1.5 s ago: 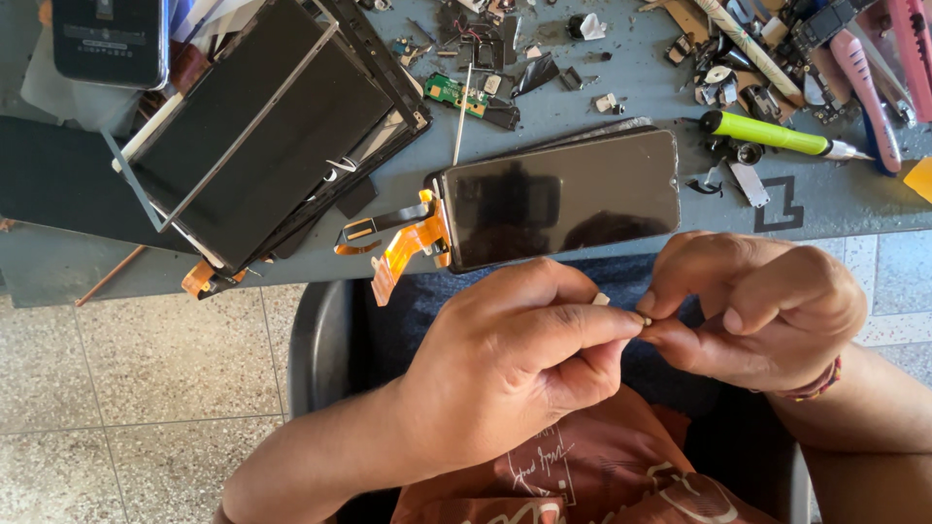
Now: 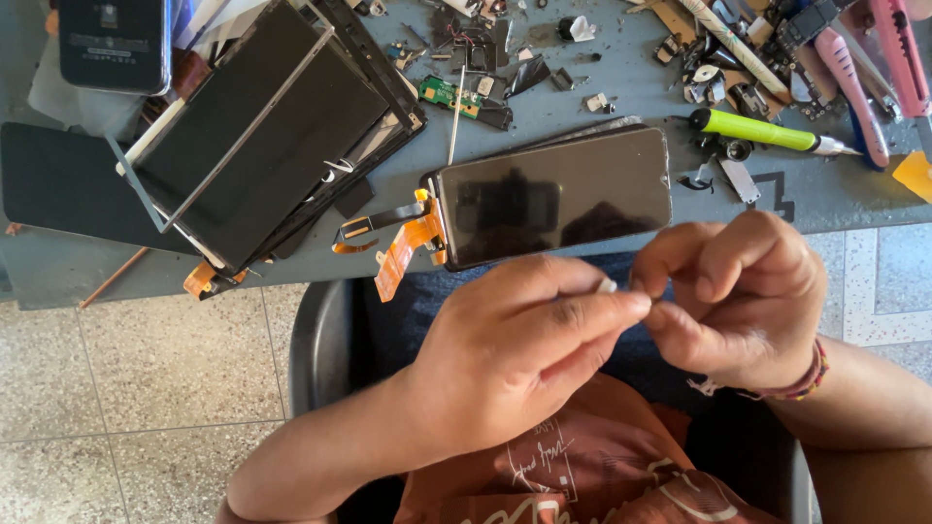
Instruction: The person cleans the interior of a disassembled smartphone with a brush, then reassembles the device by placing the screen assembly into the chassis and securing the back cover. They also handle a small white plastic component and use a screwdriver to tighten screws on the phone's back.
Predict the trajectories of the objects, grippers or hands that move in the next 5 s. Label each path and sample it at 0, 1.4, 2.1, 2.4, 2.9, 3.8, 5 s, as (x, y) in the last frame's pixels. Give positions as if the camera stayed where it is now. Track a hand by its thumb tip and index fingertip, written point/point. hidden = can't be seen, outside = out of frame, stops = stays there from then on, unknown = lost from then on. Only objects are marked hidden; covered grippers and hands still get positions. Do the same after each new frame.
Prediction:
white earbud housing: (606, 287) (593, 257) hidden hidden hidden hidden hidden
small metal cap with thin wire: hidden (698, 307) (668, 238) (667, 242) (670, 186) (640, 248) (632, 252)
left hand: (629, 335)/(647, 294) (584, 276)/(599, 248) (610, 298)/(610, 214) (631, 274)/(638, 242) (595, 238)/(600, 227) (610, 268)/(627, 239) (617, 269)/(617, 251)
right hand: (657, 321)/(708, 279) (685, 302)/(753, 313) (701, 238)/(750, 248) (681, 245)/(737, 243) (691, 177)/(729, 171) (662, 250)/(647, 239) (650, 255)/(655, 240)

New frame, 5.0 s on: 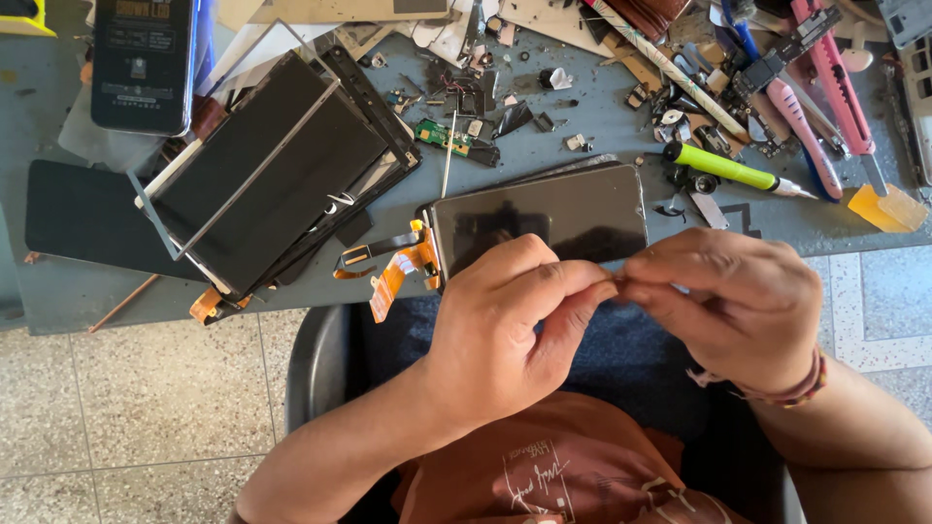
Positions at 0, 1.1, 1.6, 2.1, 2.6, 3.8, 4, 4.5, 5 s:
white earbud housing: hidden (561, 242) (560, 243) (573, 252) (574, 253) (603, 280) (598, 277) (605, 286) (612, 296)
small metal cap with thin wire: (616, 277) (647, 274) (642, 275) (640, 272) (638, 269) (636, 281) (638, 284) hidden hidden
left hand: (602, 293)/(600, 276) (557, 260)/(586, 227) (558, 259)/(582, 207) (575, 275)/(592, 228) (576, 277)/(589, 229) (601, 304)/(613, 255) (604, 302)/(611, 250) (602, 307)/(619, 257) (613, 313)/(626, 270)
right hand: (634, 280)/(638, 266) (644, 273)/(674, 278) (640, 276)/(669, 273) (640, 269)/(666, 269) (639, 269)/(665, 269) (637, 280)/(708, 280) (632, 292)/(691, 271) (633, 286)/(657, 270) (653, 297)/(651, 274)

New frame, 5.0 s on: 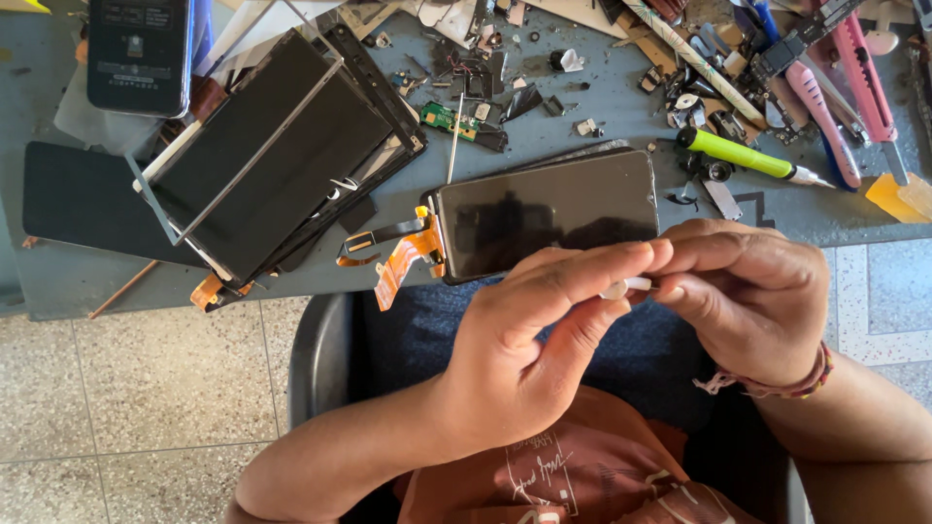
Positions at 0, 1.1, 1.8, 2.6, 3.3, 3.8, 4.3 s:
white earbud housing: (620, 287) (600, 265) (607, 272) (616, 289) (628, 309) (545, 239) (546, 261)
small metal cap with thin wire: hidden (663, 270) (657, 301) hidden hidden hidden hidden
left hand: (620, 304)/(635, 260) (604, 293)/(608, 242) (610, 287)/(628, 269) (623, 309)/(638, 294) (630, 331)/(651, 307) (542, 262)/(564, 216) (543, 286)/(562, 235)
right hand: (661, 288)/(659, 265) (684, 261)/(689, 253) (647, 310)/(684, 290) (638, 310)/(673, 294) (685, 321)/(681, 290) (741, 138)/(749, 134) (667, 155)/(666, 137)

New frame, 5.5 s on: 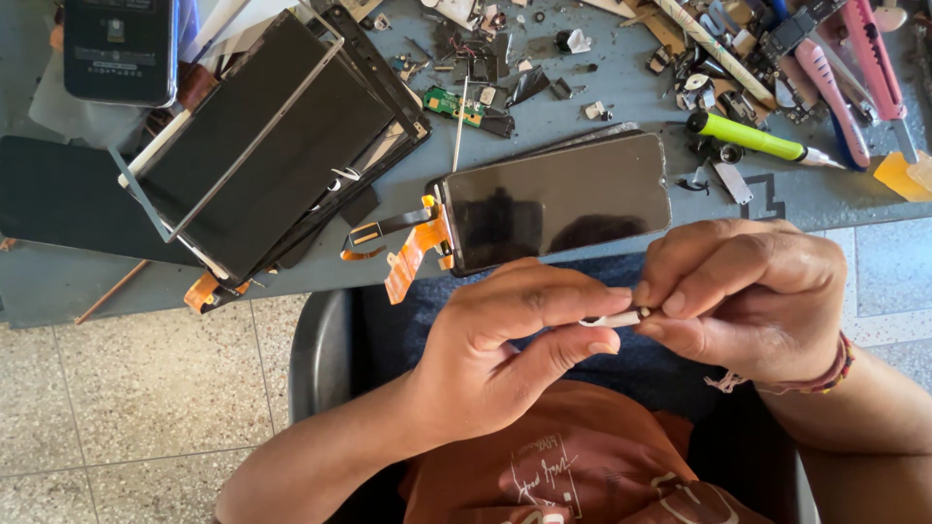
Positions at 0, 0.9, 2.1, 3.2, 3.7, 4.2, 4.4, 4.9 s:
white earbud housing: (613, 319) (615, 322) (621, 331) (636, 323) (635, 322) (634, 323) (634, 321) (628, 311)
small metal cap with thin wire: (644, 311) (642, 321) (650, 323) (662, 326) (651, 326) (646, 325) (645, 322) (635, 311)
left hand: (607, 348)/(615, 307) (608, 348)/(615, 314) (613, 356)/(624, 321) (608, 354)/(631, 323) (613, 354)/(628, 324) (605, 349)/(629, 320) (596, 350)/(626, 321) (592, 352)/(617, 324)
right hand: (650, 331)/(679, 308) (660, 344)/(686, 324) (667, 333)/(716, 303) (676, 338)/(737, 300) (669, 339)/(727, 312) (665, 336)/(721, 318) (664, 329)/(714, 306) (651, 310)/(651, 253)

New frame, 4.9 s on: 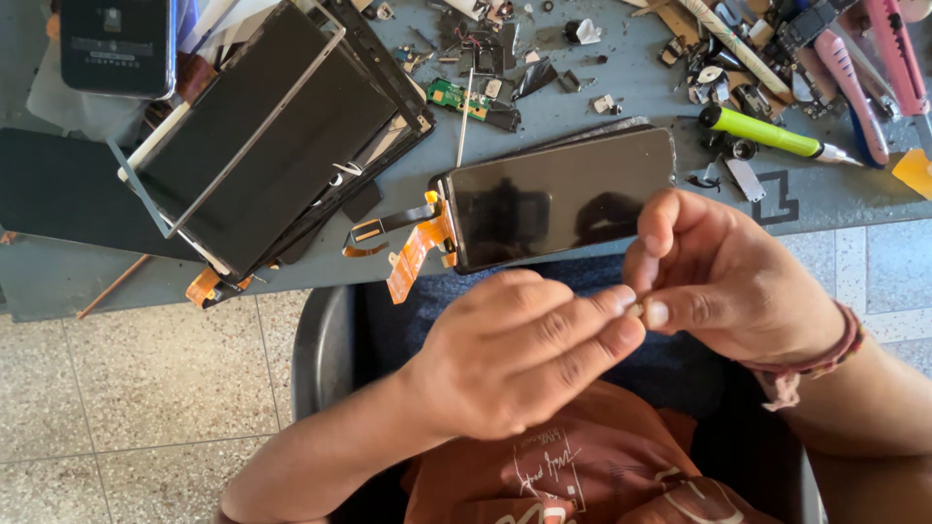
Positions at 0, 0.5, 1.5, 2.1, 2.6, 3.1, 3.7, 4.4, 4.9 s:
white earbud housing: (633, 310) (602, 271) (585, 267) (585, 293) (574, 277) (546, 288) (556, 288) (549, 320) (580, 315)
left hand: (596, 351)/(623, 323) (594, 318)/(590, 279) (586, 304)/(575, 262) (602, 325)/(588, 277) (578, 304)/(570, 258) (549, 316)/(547, 260) (556, 317)/(550, 277) (548, 343)/(546, 307) (576, 339)/(577, 295)
right hand: (657, 309)/(658, 250) (653, 267)/(659, 245) (653, 267)/(659, 239) (608, 291)/(615, 271) (619, 278)/(627, 252) (734, 124)/(746, 95) (698, 86)/(710, 72) (552, 218)/(547, 191) (724, 93)/(729, 79)

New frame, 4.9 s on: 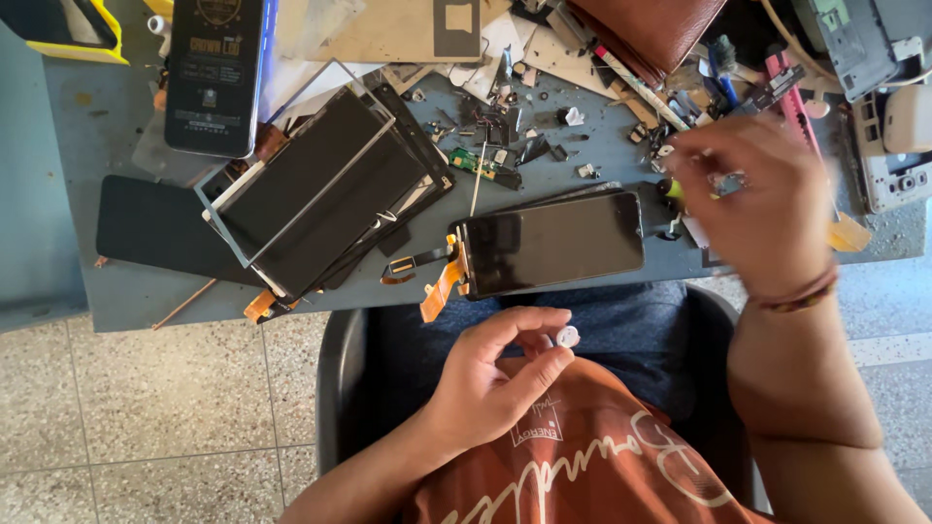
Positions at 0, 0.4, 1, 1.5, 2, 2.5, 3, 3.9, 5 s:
white earbud housing: (566, 336) (563, 334) (538, 337) (234, 318) (81, 264) (72, 203) (124, 121) stops
gray phone back cover: (859, 41) (859, 41) (859, 41) (842, 16) (861, 18) (895, 182) (901, 164) hidden (554, 379)
left hand: (563, 357)/(564, 319) (557, 355)/(566, 316) (538, 361)/(543, 313) (249, 330)/(209, 301) (79, 244)/(50, 230) (73, 150)/(32, 129) (166, 144)/(98, 108) (221, 290)/(131, 191) (524, 463)/(560, 305)
right hand: (683, 159)/(687, 149) (738, 152)/(740, 140) (635, 158)/(634, 121) (807, 28)/outside (853, 49)/(864, 25) (873, 112)/(862, 94) (917, 106)/(887, 86) unknown

